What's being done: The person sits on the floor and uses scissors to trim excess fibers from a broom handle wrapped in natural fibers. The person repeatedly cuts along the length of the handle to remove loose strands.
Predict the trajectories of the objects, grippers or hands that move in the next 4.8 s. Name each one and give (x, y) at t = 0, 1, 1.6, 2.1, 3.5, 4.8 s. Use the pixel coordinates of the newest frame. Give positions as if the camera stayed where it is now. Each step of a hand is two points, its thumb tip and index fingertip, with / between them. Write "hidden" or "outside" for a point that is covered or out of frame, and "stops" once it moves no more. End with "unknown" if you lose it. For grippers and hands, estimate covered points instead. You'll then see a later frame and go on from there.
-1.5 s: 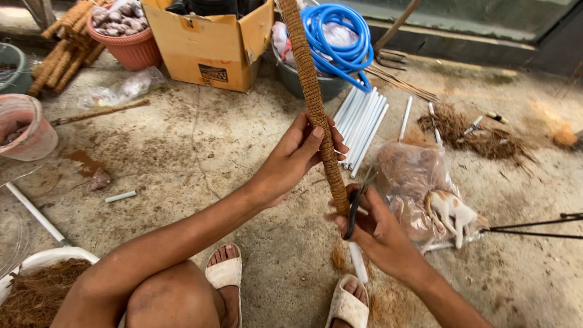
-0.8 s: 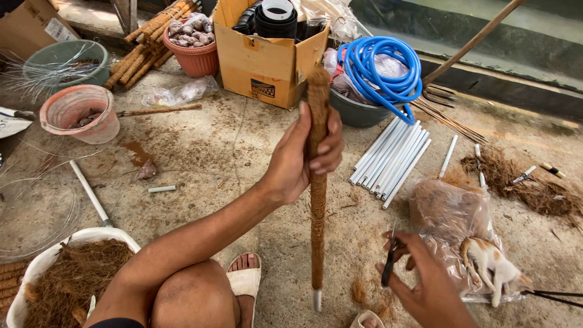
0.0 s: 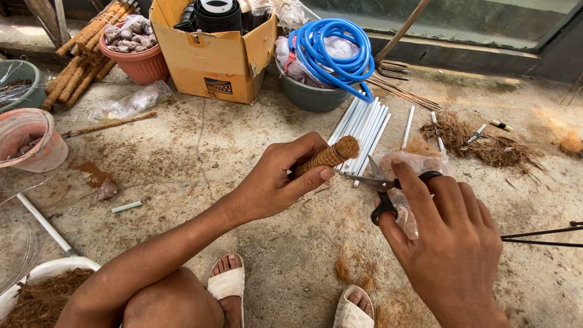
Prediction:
coir fiber-wrapped pole: (305, 168) (299, 177) (292, 173) (284, 176) stops
black-handled scissors: (388, 185) (384, 179) (384, 176) (379, 178) (388, 175) (394, 172)
left hand: (333, 175)/(328, 164) (340, 185)/(333, 161) (333, 174)/(332, 153) (336, 178)/(335, 148) (337, 176)/(337, 144) (338, 175)/(338, 142)
right hand: (381, 210)/(404, 172) (381, 209)/(402, 172) (380, 215)/(399, 170) (379, 216)/(398, 177) (389, 208)/(408, 172) (401, 194)/(411, 165)

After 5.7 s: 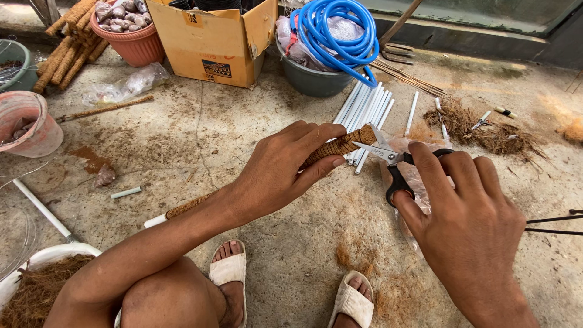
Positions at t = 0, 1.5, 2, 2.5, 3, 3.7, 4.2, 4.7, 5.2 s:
coir fiber-wrapped pole: (287, 165) (316, 184) (322, 184) (313, 181) (329, 179) (308, 169) (302, 173) (299, 172) (312, 180)
black-handled scissors: (395, 159) (393, 159) (391, 158) (401, 155) (373, 182) (371, 203) (373, 208) (377, 211) (394, 178)
left hand: (340, 163)/(341, 130) (327, 139)/(357, 152) (339, 153)/(357, 162) (330, 149)/(354, 160) (336, 178)/(361, 177) (331, 200)/(355, 174) (328, 207)/(351, 181) (325, 208)/(349, 183) (321, 177)/(329, 181)
right hand: (393, 195)/(419, 152) (392, 190)/(416, 155) (391, 188)/(414, 154) (402, 192)/(419, 158) (373, 220)/(379, 174) (384, 240)/(380, 196) (391, 247)/(389, 196) (400, 241)/(390, 207) (395, 216)/(400, 175)

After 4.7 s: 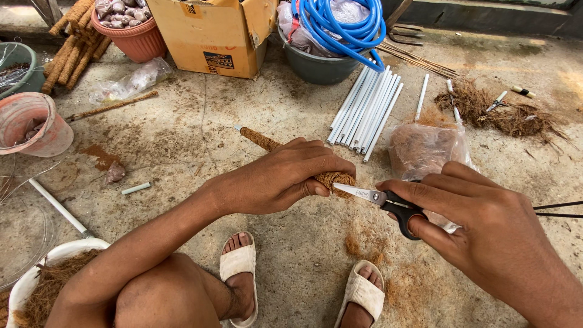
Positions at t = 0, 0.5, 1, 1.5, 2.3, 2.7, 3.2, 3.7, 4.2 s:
coir fiber-wrapped pole: (299, 161) (311, 169) (324, 198) (328, 201) (329, 201) (328, 203) (326, 198) (331, 182) (336, 170)
black-handled scissors: (383, 199) (399, 164) (387, 147) (388, 142) (390, 143) (394, 141) (402, 134) (343, 180) (350, 169)
left hand: (327, 198)/(351, 171) (319, 165)/(330, 170) (325, 131)/(361, 138) (337, 142)/(367, 157) (334, 140)/(366, 156) (335, 141)/(367, 157) (330, 137)/(360, 147) (320, 120)/(335, 97) (339, 153)/(350, 149)
right hand: (407, 229)/(396, 194) (400, 203)/(406, 161) (390, 176)/(407, 138) (398, 163)/(408, 135) (400, 153)/(419, 126) (410, 148)/(415, 123) (397, 149)/(416, 129) (327, 204)/(333, 192) (344, 198)/(347, 171)

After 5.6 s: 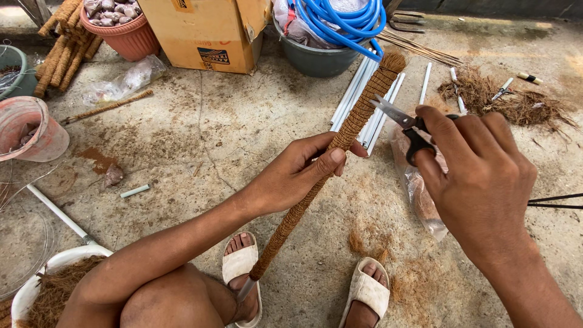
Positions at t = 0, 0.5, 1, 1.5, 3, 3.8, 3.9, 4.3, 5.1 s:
coir fiber-wrapped pole: (323, 175) (323, 175) (318, 164) (319, 167) (318, 164) (310, 168) stops
black-handled scissors: (408, 123) (394, 128) (384, 133) (386, 128) (402, 124) (404, 121) (397, 123) (402, 120) (401, 130)
left hand: (343, 154)/(361, 156) (344, 152)/(360, 151) (318, 123)/(345, 137) (324, 129)/(354, 140) (321, 126)/(350, 143) (317, 126)/(341, 144) (318, 130)/(342, 145) (320, 131)/(345, 148) (317, 130)/(341, 145)
right hand: (412, 140)/(426, 114) (401, 151)/(417, 120) (385, 164)/(403, 125) (394, 156)/(412, 126) (401, 147)/(427, 122) (401, 136)/(429, 108) (404, 139)/(425, 114) (413, 134)/(429, 116) (414, 148)/(422, 124)

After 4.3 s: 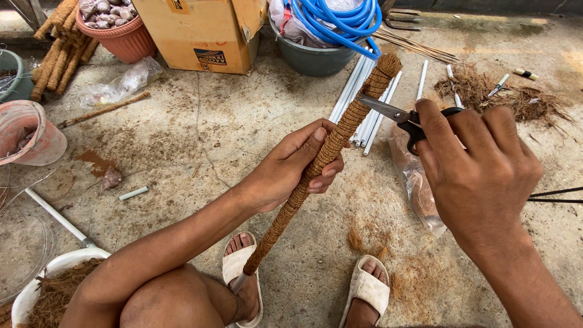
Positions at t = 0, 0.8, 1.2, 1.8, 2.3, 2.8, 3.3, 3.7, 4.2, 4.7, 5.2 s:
coir fiber-wrapped pole: (313, 169) (312, 168) (313, 167) (315, 167) (297, 159) (306, 154) (328, 151) (332, 158) (332, 163) (321, 160) (321, 162)
black-handled scissors: (404, 118) (402, 128) (406, 123) (419, 113) (508, 116) outside (461, 119) (404, 128) (409, 125) (425, 117) (376, 146)
left hand: (320, 130)/(346, 147) (318, 128)/(342, 143) (320, 128)/(346, 142) (321, 128)/(347, 141) (288, 116)/(301, 120) (304, 122)/(315, 122) (327, 130)/(351, 134) (334, 134)/(360, 143) (335, 139)/(360, 146) (317, 122)/(356, 133) (315, 121)/(343, 113)
right hand: (415, 132)/(431, 113) (416, 146)/(423, 121) (422, 134)/(430, 115) (435, 120)/(446, 99) (503, 97)/(515, 95) (572, 131)/outside (454, 132)/(481, 112) (413, 139)/(427, 112) (420, 135)/(437, 114) (424, 143)/(445, 112) (384, 166)/(397, 133)

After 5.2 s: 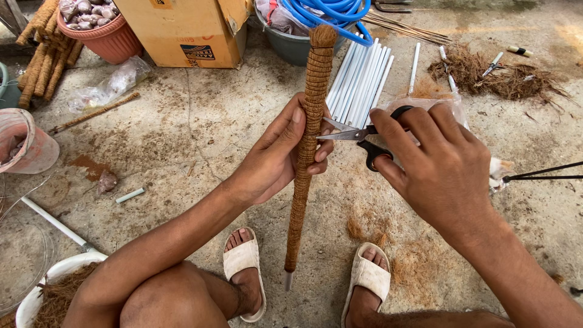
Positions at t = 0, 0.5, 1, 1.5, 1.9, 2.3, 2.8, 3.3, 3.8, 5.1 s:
coir fiber-wrapped pole: (306, 155) (313, 162) (314, 165) (308, 161) (312, 164) (312, 163) (314, 159) (300, 157) (316, 146) (334, 116)
black-handled scissors: (362, 135) (363, 130) (368, 123) (369, 126) (355, 137) (358, 134) (363, 135) (352, 170) (333, 173) (378, 118)
left hand: (297, 113)/(325, 104) (305, 117)/(335, 111) (309, 121)/(338, 114) (301, 107)/(331, 115) (305, 114)/(336, 104) (304, 115)/(324, 110) (307, 115)/(321, 115) (269, 91)/(291, 85) (297, 104)/(330, 109) (349, 146)/(347, 125)
right hand: (371, 155)/(381, 120) (374, 139)/(385, 112) (379, 143)/(392, 116) (375, 146)/(383, 117) (368, 154)/(373, 126) (371, 159)/(379, 126) (392, 134)/(386, 122) (341, 188)/(341, 173) (323, 196)/(329, 187) (380, 137)/(388, 115)

